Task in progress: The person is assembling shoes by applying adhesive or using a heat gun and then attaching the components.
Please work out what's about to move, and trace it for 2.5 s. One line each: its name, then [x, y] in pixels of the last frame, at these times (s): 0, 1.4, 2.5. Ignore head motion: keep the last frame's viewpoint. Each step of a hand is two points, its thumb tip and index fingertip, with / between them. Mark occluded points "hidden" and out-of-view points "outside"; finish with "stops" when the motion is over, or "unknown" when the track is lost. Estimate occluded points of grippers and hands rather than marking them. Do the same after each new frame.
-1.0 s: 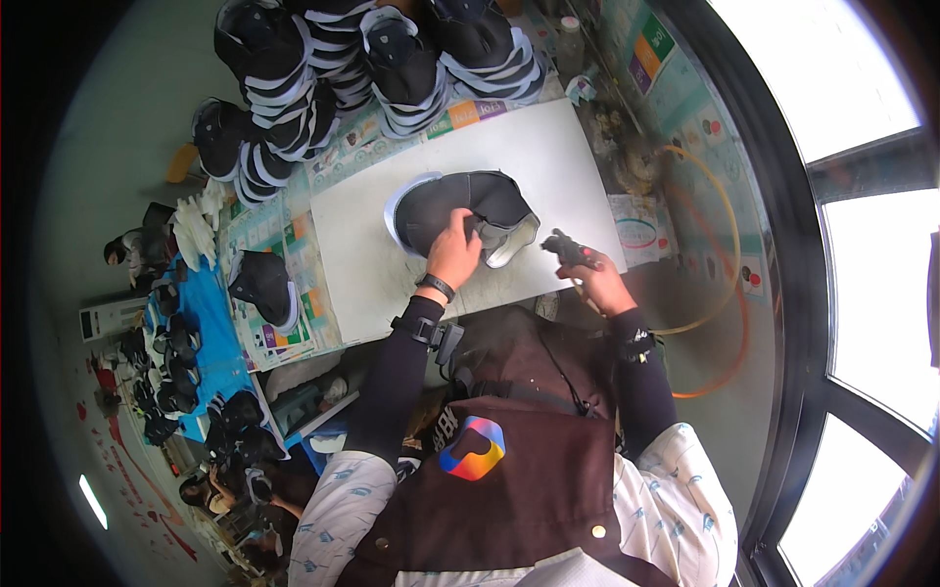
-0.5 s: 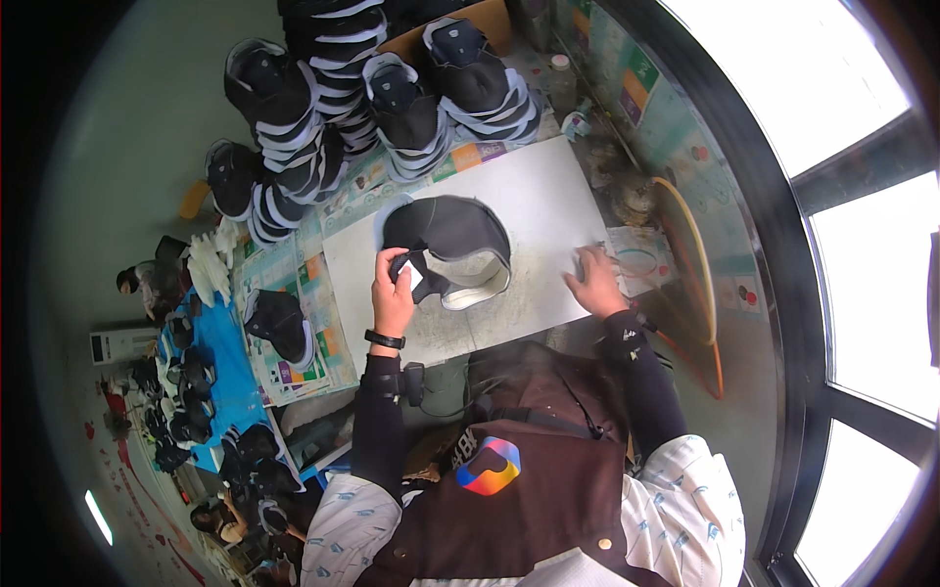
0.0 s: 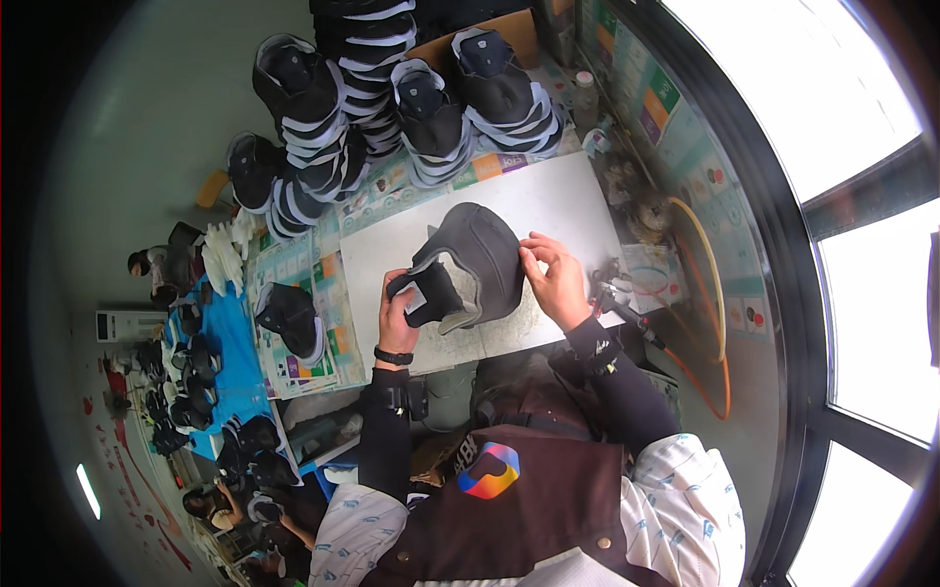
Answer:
black shoe upper: [464, 267] [482, 275] [484, 277]
black spray gun with hose: [609, 293] [546, 281] [569, 299]
left hand: [407, 288]/[408, 269] [440, 260]/[441, 266] [442, 262]/[441, 265]
right hand: [520, 249]/[521, 249] [552, 300]/[550, 290] [582, 310]/[579, 300]

